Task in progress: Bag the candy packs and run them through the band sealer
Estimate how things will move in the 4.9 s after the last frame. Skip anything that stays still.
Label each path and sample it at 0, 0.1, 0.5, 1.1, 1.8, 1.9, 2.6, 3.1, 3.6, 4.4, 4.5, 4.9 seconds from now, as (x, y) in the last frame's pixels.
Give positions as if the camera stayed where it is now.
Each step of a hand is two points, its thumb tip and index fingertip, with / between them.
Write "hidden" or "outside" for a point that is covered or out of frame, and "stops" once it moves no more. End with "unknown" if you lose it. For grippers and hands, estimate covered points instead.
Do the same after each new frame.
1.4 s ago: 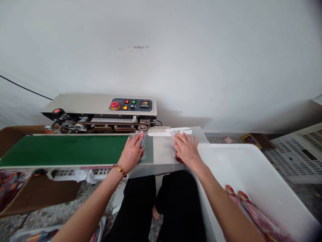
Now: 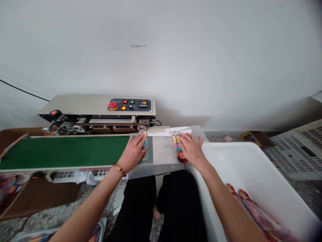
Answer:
doll-print candy pack: (143, 145) (135, 145) (97, 147) (97, 147) hidden hidden hidden hidden hidden hidden hidden hidden
doll-print candy pack: (178, 147) (177, 147) (156, 147) (157, 147) (123, 144) (113, 146) (113, 146) hidden hidden hidden hidden hidden
doll-print candy pack: hidden hidden hidden (171, 150) (162, 148) (156, 147) (152, 144) (130, 144) (82, 151) hidden hidden hidden
left hand: (142, 149)/(146, 139) (135, 148)/(138, 139) (150, 147)/(153, 140) (156, 149)/(159, 138) (129, 145)/(132, 138) (137, 146)/(140, 140) (156, 151)/(158, 140) (133, 149)/(135, 139) (105, 188)/(106, 173) (121, 207)/(124, 193) (122, 207)/(125, 192) (141, 199)/(144, 186)
right hand: (182, 141)/(175, 138) (181, 144)/(173, 139) (160, 140)/(155, 136) (159, 132)/(155, 133) (166, 144)/(160, 139) (161, 142)/(156, 138) (159, 132)/(153, 132) (180, 150)/(174, 148) (197, 178)/(189, 173) unknown

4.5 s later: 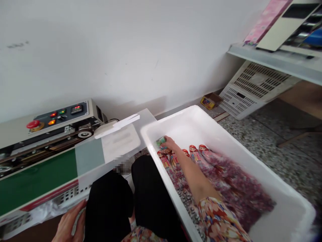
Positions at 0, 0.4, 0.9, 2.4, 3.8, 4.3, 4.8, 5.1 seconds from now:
green candy pack with doll print: hidden hidden hidden (95, 150) outside hidden hidden hidden
green candy pack with doll print: hidden hidden hidden (116, 145) (58, 163) outside outside hidden
green candy pack with doll print: hidden hidden hidden hidden (98, 148) (86, 153) (20, 181) (20, 181)
green candy pack with red-haired doll: hidden hidden hidden hidden hidden (104, 147) (96, 149) (81, 156)
left hand: (84, 217)/(85, 203) (94, 202)/(95, 189) (122, 145)/(118, 139) (103, 145)/(106, 138) (83, 154)/(89, 147) (90, 154)/(93, 144) (106, 147)/(107, 139) (85, 156)/(87, 148)
right hand: (161, 144)/(163, 141) (179, 136)/(181, 133) (128, 141)/(131, 132) (119, 140)/(118, 132) (107, 139)/(105, 134) (115, 141)/(114, 136) (112, 139)/(110, 136) (117, 139)/(114, 135)

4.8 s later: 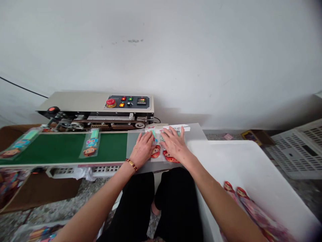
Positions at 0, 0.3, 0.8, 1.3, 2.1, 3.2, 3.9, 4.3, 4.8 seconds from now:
green candy pack with red-haired doll: (155, 145) (134, 143) (88, 144) (88, 144) hidden hidden hidden hidden hidden
green candy pack with red-haired doll: hidden (168, 147) (159, 145) (120, 143) (48, 143) hidden hidden hidden hidden
green candy pack with red-haired doll: hidden hidden hidden (158, 145) (156, 146) (155, 138) (157, 142) (155, 145) (154, 145)
left hand: (153, 144)/(155, 137) (133, 143)/(135, 136) (155, 144)/(156, 136) (123, 140)/(124, 133) (155, 149)/(155, 133) (149, 124)/(150, 130) (153, 121)/(150, 123) (160, 132)/(159, 132) (161, 135)/(160, 141)
right hand: (163, 139)/(159, 135) (166, 142)/(163, 136) (162, 136)/(158, 133) (158, 138)/(155, 135) (163, 128)/(160, 129) (161, 123)/(162, 125) (159, 121)/(159, 123) (164, 119)/(162, 120) (157, 123)/(154, 127)

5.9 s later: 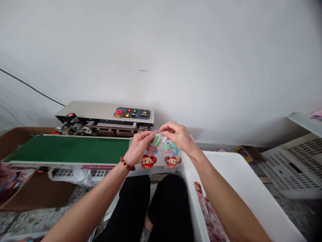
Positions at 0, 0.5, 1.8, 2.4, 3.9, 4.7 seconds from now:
thin green candy stick: hidden (157, 142) (160, 135) (150, 145) (153, 144) (154, 144)
left hand: (158, 135)/(158, 138) (158, 137)/(158, 141) (154, 140)/(153, 145) (147, 140)/(147, 142) (152, 144)/(150, 146) (153, 144)/(153, 145)
right hand: (161, 133)/(160, 134) (162, 133)/(164, 138) (160, 127)/(164, 131) (150, 144)/(154, 146) (154, 134)/(156, 139) (156, 137)/(158, 141)

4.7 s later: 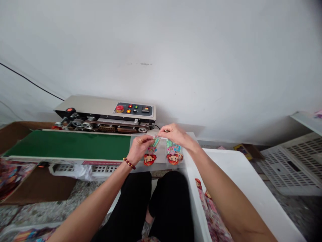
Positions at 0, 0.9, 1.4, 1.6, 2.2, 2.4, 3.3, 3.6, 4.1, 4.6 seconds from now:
green candy pack with red-haired doll: (151, 150) (153, 146) (151, 145) (153, 144) (138, 142) (122, 142) (55, 137) hidden hidden hidden
green candy pack with red-haired doll: (172, 151) (172, 151) (172, 151) (172, 151) (172, 149) (172, 149) (134, 145) (108, 142) (108, 142) hidden
green candy pack with doll print: hidden hidden hidden hidden hidden hidden (165, 147) (157, 146) (144, 144) (101, 142)
thin green candy stick: (156, 141) (176, 144) (177, 144) (177, 145) (177, 145) hidden hidden hidden (173, 152) (154, 148)
left hand: (156, 141)/(155, 142) (152, 142)/(154, 138) (153, 149)/(152, 138) (155, 149)/(155, 139) (139, 146)/(140, 136) (127, 143)/(128, 135) (134, 146)/(136, 139) (153, 147)/(156, 142) (142, 147)/(145, 140) (120, 158)/(123, 152)
right hand: (159, 134)/(160, 138) (171, 132)/(171, 135) (173, 144)/(174, 145) (174, 145)/(175, 147) (176, 146)/(175, 144) (169, 145)/(168, 144) (163, 144)/(164, 142) (158, 142)/(158, 139) (172, 150)/(170, 147) (148, 148)/(145, 154)

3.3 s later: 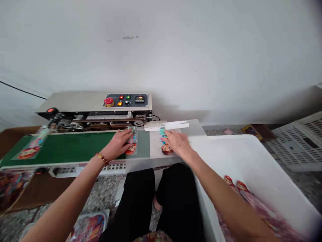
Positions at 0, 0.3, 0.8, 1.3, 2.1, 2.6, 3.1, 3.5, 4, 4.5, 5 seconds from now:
green candy pack with red-haired doll: (131, 142) (100, 143) (100, 143) hidden hidden hidden hidden hidden hidden hidden hidden
green candy pack with doll print: (165, 141) (156, 141) (141, 141) (90, 144) (90, 144) hidden hidden hidden hidden hidden hidden
thin green candy stick: hidden hidden (176, 142) (154, 142) (102, 201) (136, 167) stops
left hand: (132, 143)/(133, 135) (152, 142)/(155, 135) (141, 143)/(143, 135) (115, 160)/(119, 151) (98, 216)/(97, 222) (83, 201)/(85, 203) unknown
right hand: (163, 138)/(164, 134) (157, 136)/(158, 132) (174, 142)/(172, 140) (143, 146)/(142, 153) (115, 196)/(116, 190) (115, 190)/(117, 186) (117, 189)/(121, 185) (115, 191)/(118, 187) (117, 190)/(119, 188) stops

